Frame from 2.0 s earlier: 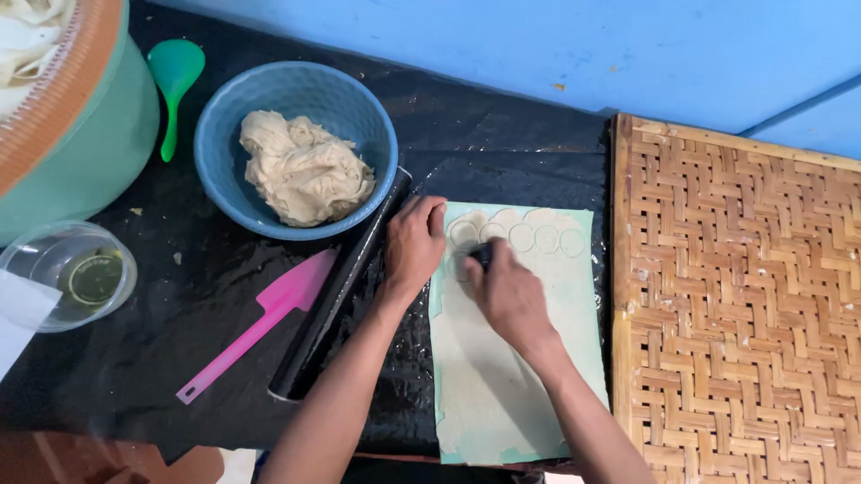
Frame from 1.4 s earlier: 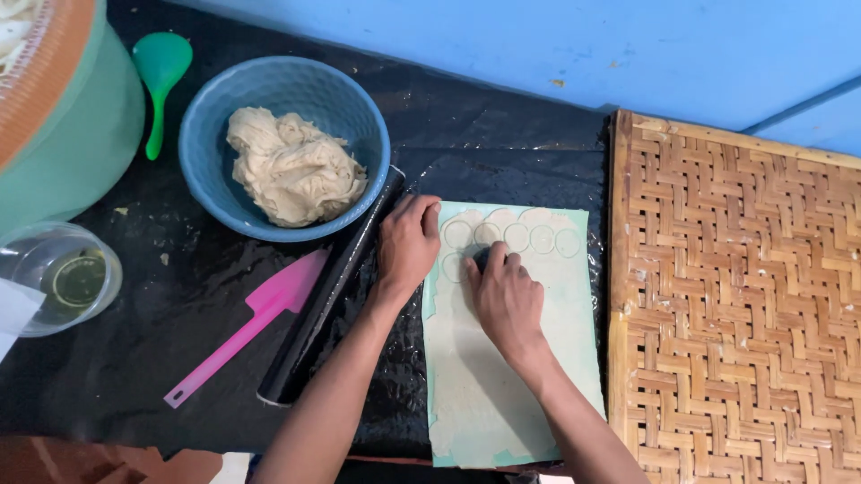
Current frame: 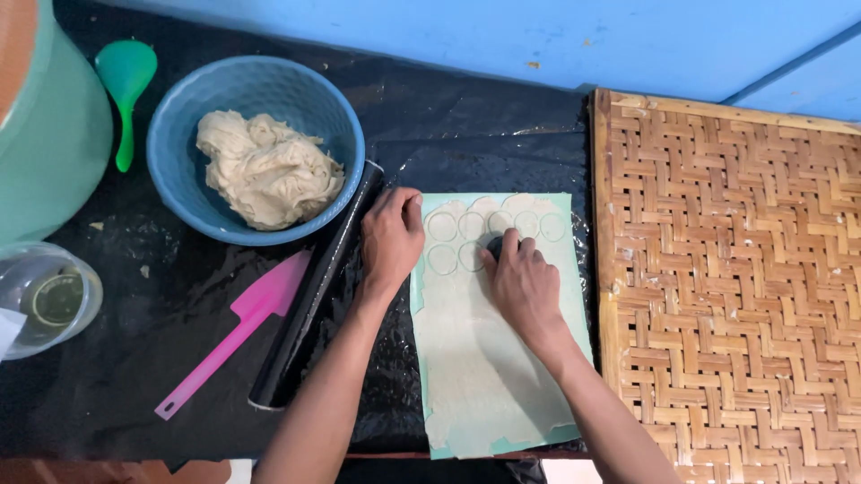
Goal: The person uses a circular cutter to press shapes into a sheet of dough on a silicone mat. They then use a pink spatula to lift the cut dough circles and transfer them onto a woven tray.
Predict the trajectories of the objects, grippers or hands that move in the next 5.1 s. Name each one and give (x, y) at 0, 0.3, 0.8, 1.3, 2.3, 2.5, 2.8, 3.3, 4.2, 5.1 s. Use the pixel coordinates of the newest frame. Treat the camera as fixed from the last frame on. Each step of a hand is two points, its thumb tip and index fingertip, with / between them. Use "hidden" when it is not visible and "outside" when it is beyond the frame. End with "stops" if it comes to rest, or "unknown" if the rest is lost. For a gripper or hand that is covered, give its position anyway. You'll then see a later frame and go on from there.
small black round cutter: (496, 247) (500, 242) (521, 249) (502, 237) (535, 239) (530, 240) (536, 233) (429, 276) (463, 273) (458, 271)
green mat with dough sheet: (496, 324) (496, 324) (478, 312) (480, 310) stops
left hand: (417, 198)/(417, 197) (417, 211)/(415, 209) (393, 199)/(394, 193) (398, 201)/(397, 197) (400, 200)/(399, 196) (399, 201)/(399, 197) (399, 199)/(400, 196) (404, 202)/(404, 194) stops
right hand: (484, 254)/(512, 248) (489, 245)/(519, 243) (508, 257)/(534, 237) (487, 237)/(518, 238) (517, 239)/(549, 235) (517, 241)/(548, 240) (528, 236)/(556, 230) (418, 292)/(441, 260) (449, 283)/(474, 261) (449, 280)/(475, 269)

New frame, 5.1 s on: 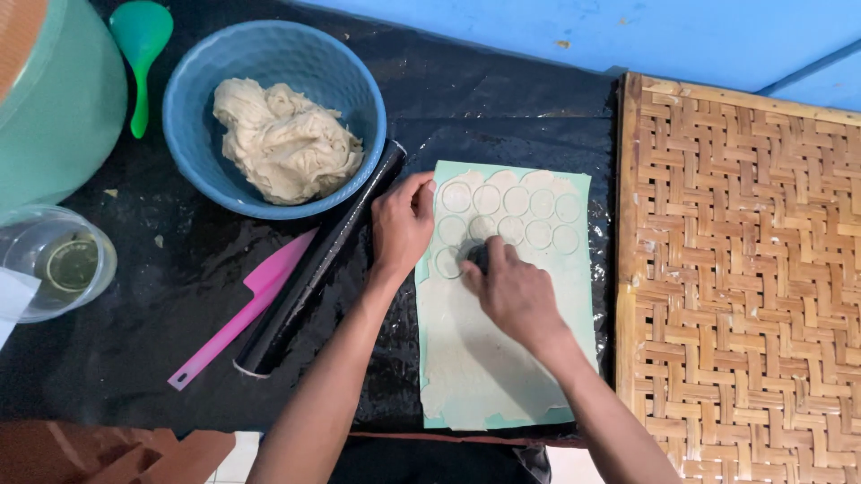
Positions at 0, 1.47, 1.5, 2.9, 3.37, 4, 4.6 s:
small black round cutter: (479, 255) (546, 270) (544, 269) (565, 272) (568, 268) (440, 295) (458, 292)
right hand: (469, 263)/(497, 254) (531, 276)/(561, 257) (530, 277)/(561, 258) (549, 272)/(583, 277) (554, 270)/(587, 272) (422, 306)/(453, 287) (443, 302)/(471, 290)

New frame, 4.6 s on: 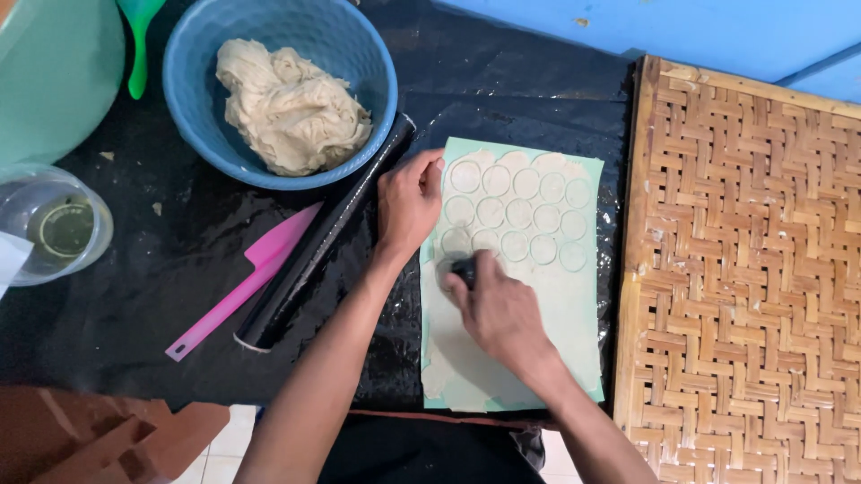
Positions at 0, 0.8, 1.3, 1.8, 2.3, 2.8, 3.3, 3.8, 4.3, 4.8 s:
small black round cutter: (464, 270) (477, 276) (517, 277) (518, 278) (500, 271) (547, 285) (531, 277) (574, 279) (562, 294) (575, 295)
left hand: (440, 162)/(442, 154) (439, 164)/(442, 158) (439, 169)/(444, 155) (449, 143)/(454, 132) stops
right hand: (449, 280)/(478, 268) (463, 284)/(493, 276) (500, 282)/(527, 272) (503, 289)/(531, 262) (485, 274)/(515, 269) (531, 286)/(562, 275) (514, 277)/(548, 285) (557, 280)/(581, 279) (543, 291)/(576, 294) (560, 297)/(590, 301)

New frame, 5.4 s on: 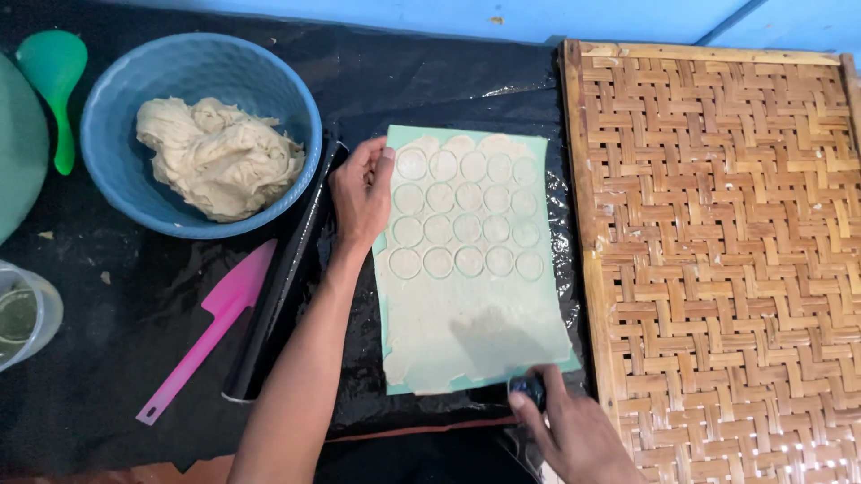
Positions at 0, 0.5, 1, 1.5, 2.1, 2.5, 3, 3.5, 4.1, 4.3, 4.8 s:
small black round cutter: (526, 391) (450, 297) (405, 264) (429, 267) (415, 298) (437, 308) (426, 334) (447, 311) (437, 265) (437, 265) (479, 264)
green mat with dough sheet: (470, 259) (470, 229) (463, 223) (464, 224) (463, 222) (463, 223) (461, 222) (466, 225) stops
left hand: (389, 153)/(389, 142) (391, 148)/(373, 114) stops
right hand: (515, 400)/(531, 359) (434, 309)/(463, 274) (392, 274)/(425, 262) (412, 278)/(440, 256) (401, 317)/(424, 292) (423, 317)/(451, 292) (416, 344)/(447, 321) (431, 325)/(461, 310) (427, 272)/(459, 261) (425, 280)/(450, 264) (465, 276)/(489, 248)

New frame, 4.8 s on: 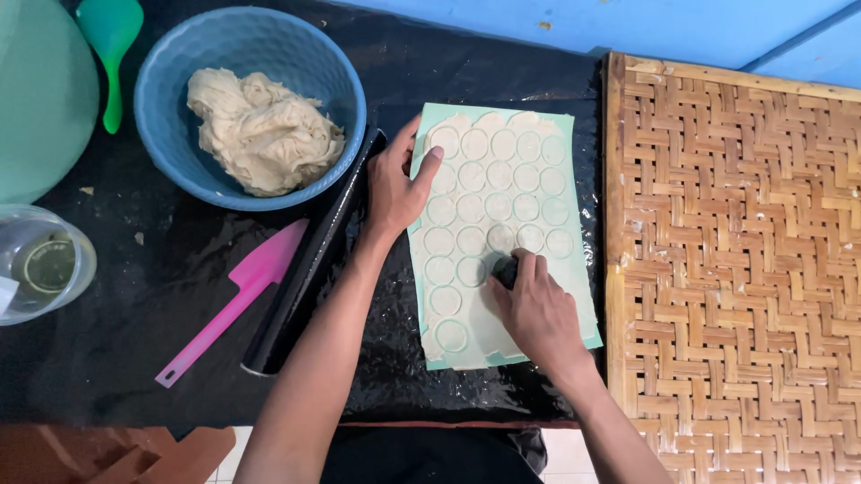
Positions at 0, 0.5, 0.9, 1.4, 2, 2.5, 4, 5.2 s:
small black round cutter: (506, 270) (495, 267) (529, 263) (520, 265) (521, 259) (552, 273) (479, 286) (460, 303)
green mat with dough sheet: (499, 234) (497, 235) (504, 231) (494, 224) (496, 223) (494, 227) (495, 207) (489, 199)
left hand: (439, 151)/(425, 114) (421, 148)/(416, 137) (424, 168)/(421, 109) (415, 160)/(421, 125) (414, 161)/(423, 127) (418, 161)/(425, 131) (423, 159)/(417, 123) (423, 162)/(414, 123)
right hand: (490, 280)/(518, 256) (477, 279)/(509, 269) (512, 263)/(540, 260) (508, 273)/(536, 254) (510, 263)/(544, 262) (534, 274)/(566, 259) (468, 295)/(495, 269) (444, 315)/(469, 289)

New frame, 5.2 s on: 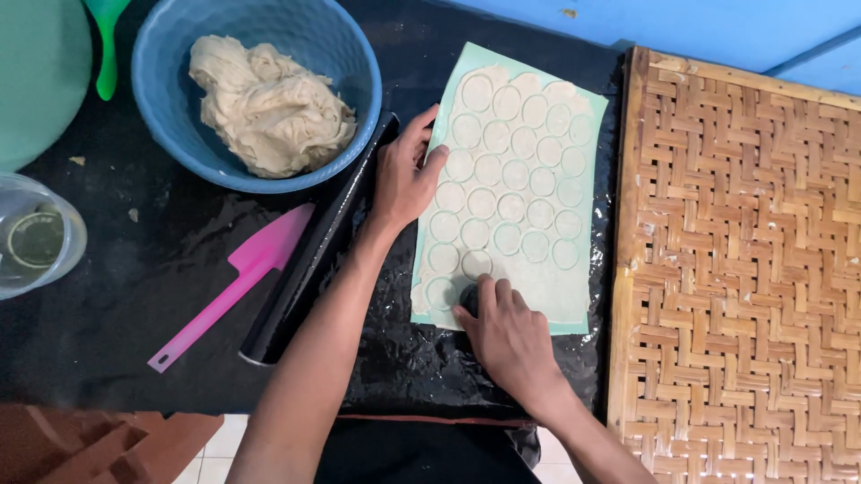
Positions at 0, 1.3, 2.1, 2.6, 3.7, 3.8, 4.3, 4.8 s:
small black round cutter: (471, 298) (503, 269) (502, 304) (507, 306) (560, 292) (549, 311) (532, 314) (571, 289)
right hand: (455, 310)/(482, 284) (485, 277)/(517, 266) (484, 314)/(517, 305) (494, 316)/(526, 299) (543, 293)/(572, 283) (536, 315)/(564, 300) (517, 327)/(548, 309) (554, 296)/(584, 285)

